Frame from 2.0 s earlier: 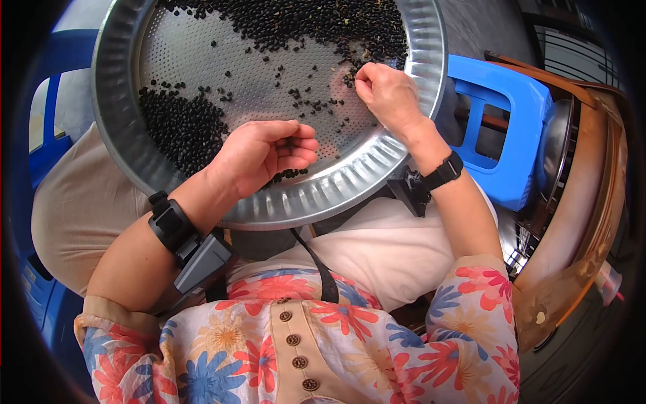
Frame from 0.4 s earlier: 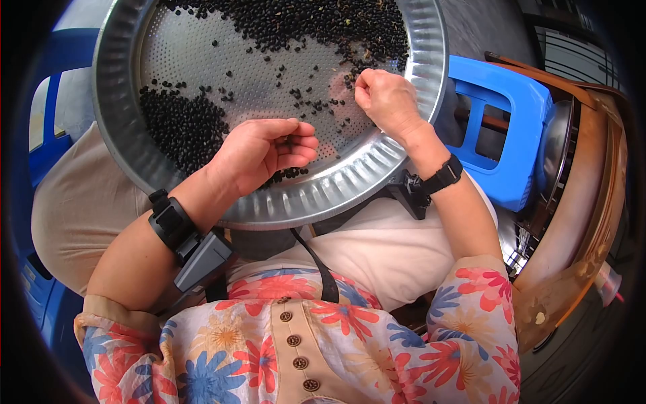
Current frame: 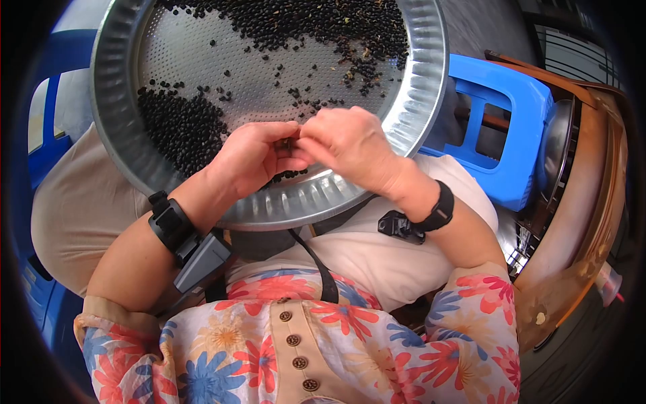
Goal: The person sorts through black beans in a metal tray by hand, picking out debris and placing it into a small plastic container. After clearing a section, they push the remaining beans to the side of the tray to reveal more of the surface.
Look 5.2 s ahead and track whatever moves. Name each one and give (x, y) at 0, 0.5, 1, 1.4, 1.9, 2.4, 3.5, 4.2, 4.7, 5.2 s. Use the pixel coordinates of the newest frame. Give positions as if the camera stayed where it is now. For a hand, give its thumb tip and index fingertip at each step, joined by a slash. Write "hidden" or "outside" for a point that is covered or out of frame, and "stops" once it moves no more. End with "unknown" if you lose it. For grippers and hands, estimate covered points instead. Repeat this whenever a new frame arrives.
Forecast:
handful of bad beans and debris: (286, 146) (284, 144) (283, 142) (281, 141) (280, 142) (282, 151) hidden (278, 158) (279, 165) (278, 166)
right hand: (313, 139)/(316, 137) (353, 93)/(350, 93) (346, 84)/(349, 81) (310, 124)/(317, 125) (343, 84)/(346, 83) (313, 110)/(318, 110) (305, 124)/(307, 121) (308, 119)/(311, 120) (302, 132)/(307, 125) (294, 130)/(302, 127)

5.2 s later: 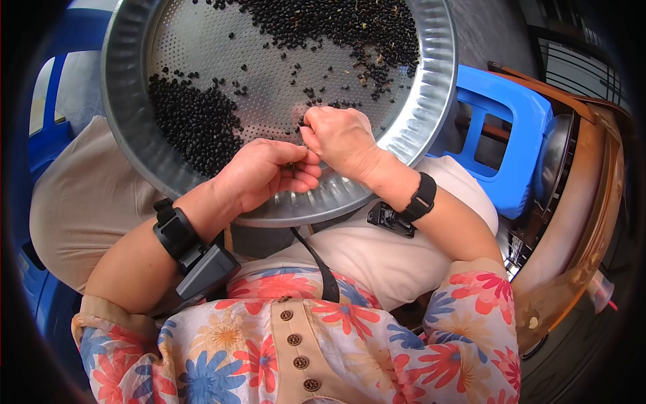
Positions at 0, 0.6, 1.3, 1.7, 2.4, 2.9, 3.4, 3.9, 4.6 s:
handful of bad beans and debris: (290, 163) (289, 165) (284, 151) (286, 138) (295, 141) (292, 140) stops
right hand: (307, 129)/(314, 126) (312, 131)/(314, 124) (304, 144)/(312, 142) (325, 139)/(319, 130) (370, 81)/(367, 77) (351, 86)/(350, 82) (334, 98)/(338, 98) (342, 93)/(344, 89) (309, 133)/(316, 135)

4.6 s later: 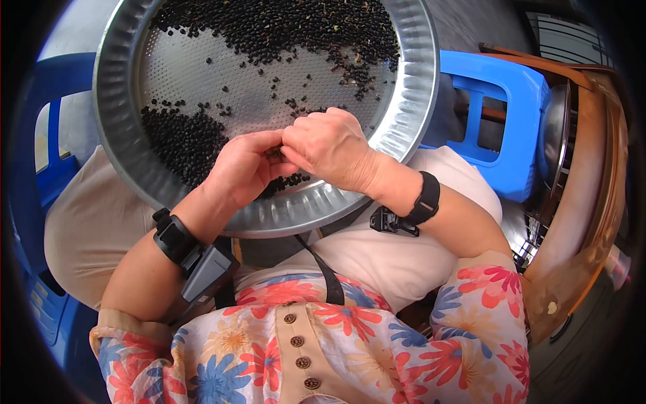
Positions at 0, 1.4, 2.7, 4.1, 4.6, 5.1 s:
right hand: (292, 144)/(299, 145) (345, 79)/(347, 77) (352, 81)/(357, 83) (354, 84)/(357, 85) (345, 97)/(350, 96) (328, 121)/(332, 120)

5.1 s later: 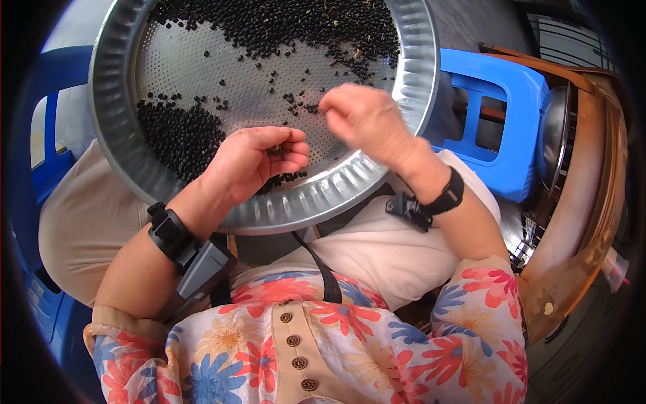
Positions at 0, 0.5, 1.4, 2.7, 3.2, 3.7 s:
right hand: (326, 116)/(331, 115) (360, 86)/(363, 88) (298, 153)/(304, 147) (382, 85)/(383, 86) (374, 76)/(376, 78) (293, 156)/(300, 150)

